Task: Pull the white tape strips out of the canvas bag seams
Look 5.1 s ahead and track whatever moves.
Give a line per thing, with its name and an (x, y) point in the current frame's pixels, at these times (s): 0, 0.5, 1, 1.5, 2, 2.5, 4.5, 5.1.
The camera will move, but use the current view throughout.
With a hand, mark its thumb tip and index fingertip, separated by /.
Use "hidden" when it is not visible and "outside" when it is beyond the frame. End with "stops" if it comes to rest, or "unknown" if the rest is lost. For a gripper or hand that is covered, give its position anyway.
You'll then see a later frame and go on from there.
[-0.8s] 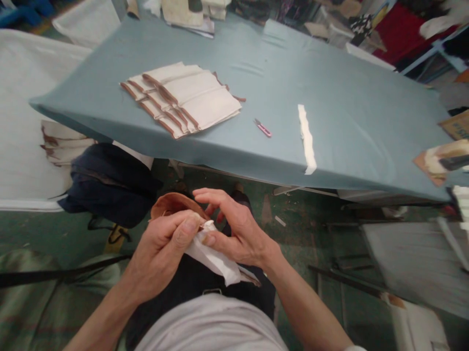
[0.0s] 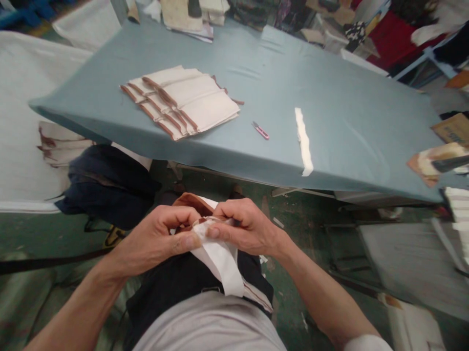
cream canvas bag with brown lining: (213, 246) (214, 251) (208, 272) (212, 265) (206, 256) (207, 244) (202, 253) (199, 240)
white tape strip: (222, 260) (224, 273) (223, 289) (228, 282) (224, 271) (220, 265) (218, 259) (223, 268)
left hand: (210, 233)/(186, 244) (208, 234)/(186, 252) (211, 246)/(180, 260) (211, 244)/(189, 261) (204, 226)/(194, 249) (195, 220)/(201, 231) (181, 234)/(207, 225) (198, 233)/(192, 254)
right hand: (199, 230)/(225, 236) (197, 243)/(224, 240) (197, 262)/(225, 254) (202, 247)/(222, 246) (198, 236)/(216, 234) (209, 227)/(216, 229) unknown

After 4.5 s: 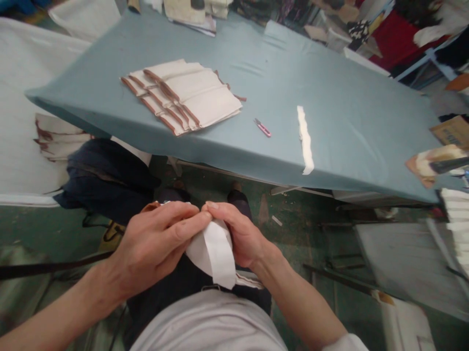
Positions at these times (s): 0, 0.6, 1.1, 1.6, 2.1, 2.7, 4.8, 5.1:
cream canvas bag with brown lining: (205, 248) (207, 240) (202, 245) (213, 230) (205, 246) (214, 255) (13, 87) (45, 138)
white tape strip: (221, 253) (227, 262) (218, 266) (220, 269) (220, 275) (227, 270) hidden hidden
left hand: (183, 229)/(210, 220) (201, 228)/(196, 249) (186, 237)/(176, 257) (201, 230)/(185, 257) (209, 238)/(191, 261) (219, 234)/(195, 256) outside (125, 115)/(118, 112)

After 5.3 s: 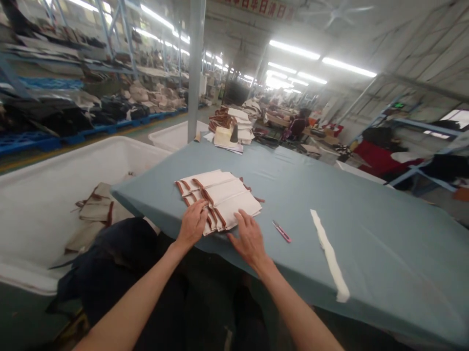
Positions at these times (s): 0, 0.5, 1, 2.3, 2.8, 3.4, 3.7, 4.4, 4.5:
cream canvas bag with brown lining: (236, 206) (235, 204) (227, 197) (301, 309) outside outside outside outside outside
left hand: (209, 211)/(206, 204) (210, 212)/(206, 205) (211, 213)/(207, 207) (197, 212)/(204, 215) outside outside outside outside outside
right hand: (233, 232)/(233, 218) (234, 221)/(232, 219) (242, 195)/(247, 205) (372, 264)/(364, 285) outside outside outside outside outside

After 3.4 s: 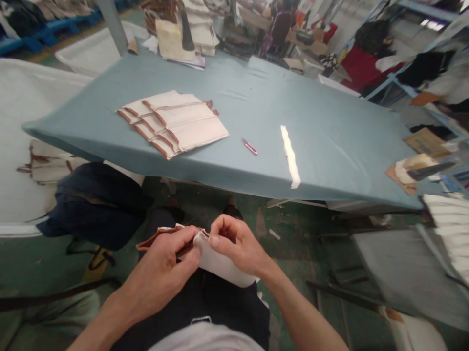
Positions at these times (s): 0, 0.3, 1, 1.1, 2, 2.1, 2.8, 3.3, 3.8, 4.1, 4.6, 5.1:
cream canvas bag with brown lining: (205, 253) (199, 256) (174, 241) (174, 243) (174, 247) (169, 245) (182, 242) (186, 237) (224, 240) (238, 233) (242, 226) (242, 219)
bundle of white tape strips: (290, 156) (290, 156) (290, 156) (290, 156) (290, 156) (290, 156) (290, 156) (290, 156) (290, 156) (290, 156) (282, 150) (274, 155)
left hand: (200, 245)/(198, 260) (186, 254)/(191, 265) (182, 241)/(177, 259) (180, 237)/(178, 257) (173, 226)/(175, 245) (166, 224)/(177, 247) (188, 236)/(184, 250) (188, 223)/(185, 240) (225, 217)/(217, 234) (242, 220)/(232, 237) (249, 209)/(239, 226) (246, 199)/(238, 217)
right hand: (201, 241)/(214, 241) (188, 248)/(204, 247) (179, 240)/(191, 246) (181, 240)/(190, 246) (170, 245)/(187, 257) (176, 245)/(192, 257) (188, 248)/(202, 253) (191, 250)/(205, 252) (233, 234)/(235, 229) (296, 192)/(303, 176) (270, 181)/(276, 164) (282, 157)/(283, 146)

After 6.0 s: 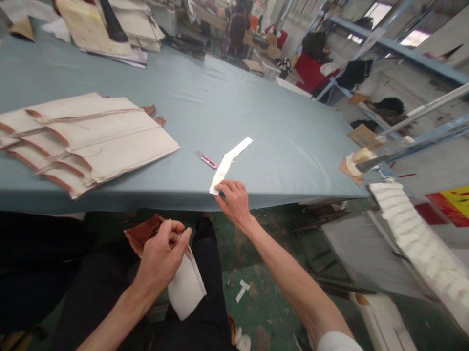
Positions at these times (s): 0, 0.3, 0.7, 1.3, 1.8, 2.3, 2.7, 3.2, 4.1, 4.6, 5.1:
cream canvas bag with brown lining: (176, 268) (191, 257) (197, 238) (188, 243) (196, 230) (196, 227) (198, 243) (198, 243) (153, 333) (146, 332) (121, 341)
white tape strip: hidden hidden hidden (238, 148) (250, 137) (277, 109) (254, 99) (160, 215) (117, 320) (131, 335) (129, 343)
left hand: (189, 230)/(183, 233) (201, 207)/(198, 208) (212, 194)/(210, 186) (214, 195)/(214, 189) (210, 198)/(212, 191) (211, 198)/(211, 193) (209, 193)/(210, 186) (213, 243)/(223, 209) (128, 325)/(160, 308) (99, 345)/outside outside
right hand: (216, 192)/(214, 190) (222, 183)/(218, 191) (221, 182)/(220, 188) (251, 139)/(248, 144) (263, 111)/(266, 117) (288, 99)/(281, 102) (262, 93)/(259, 99) (207, 191)/(208, 193) (200, 277)/(196, 271) (130, 309)/(130, 310) (119, 339)/(135, 339)

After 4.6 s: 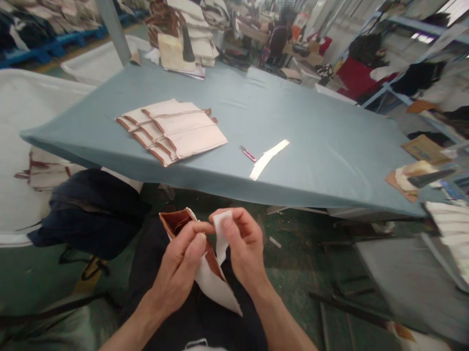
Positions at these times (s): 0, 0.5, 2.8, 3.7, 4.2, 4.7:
cream canvas bag with brown lining: (204, 261) (182, 269) (188, 239) (171, 241) (176, 239) (179, 244)
white tape strip: (221, 232) (199, 258) (207, 234) (199, 243) stops
left hand: (205, 232)/(206, 250) (182, 256)/(176, 274) (195, 230)/(200, 242) (180, 245)/(193, 249) (184, 244)/(187, 258) (182, 247)/(189, 255)
right hand: (223, 216)/(218, 222) (198, 249)/(199, 261) (198, 222)/(199, 229) (187, 233)/(191, 237) (186, 240)/(190, 244) (190, 242)/(194, 243)

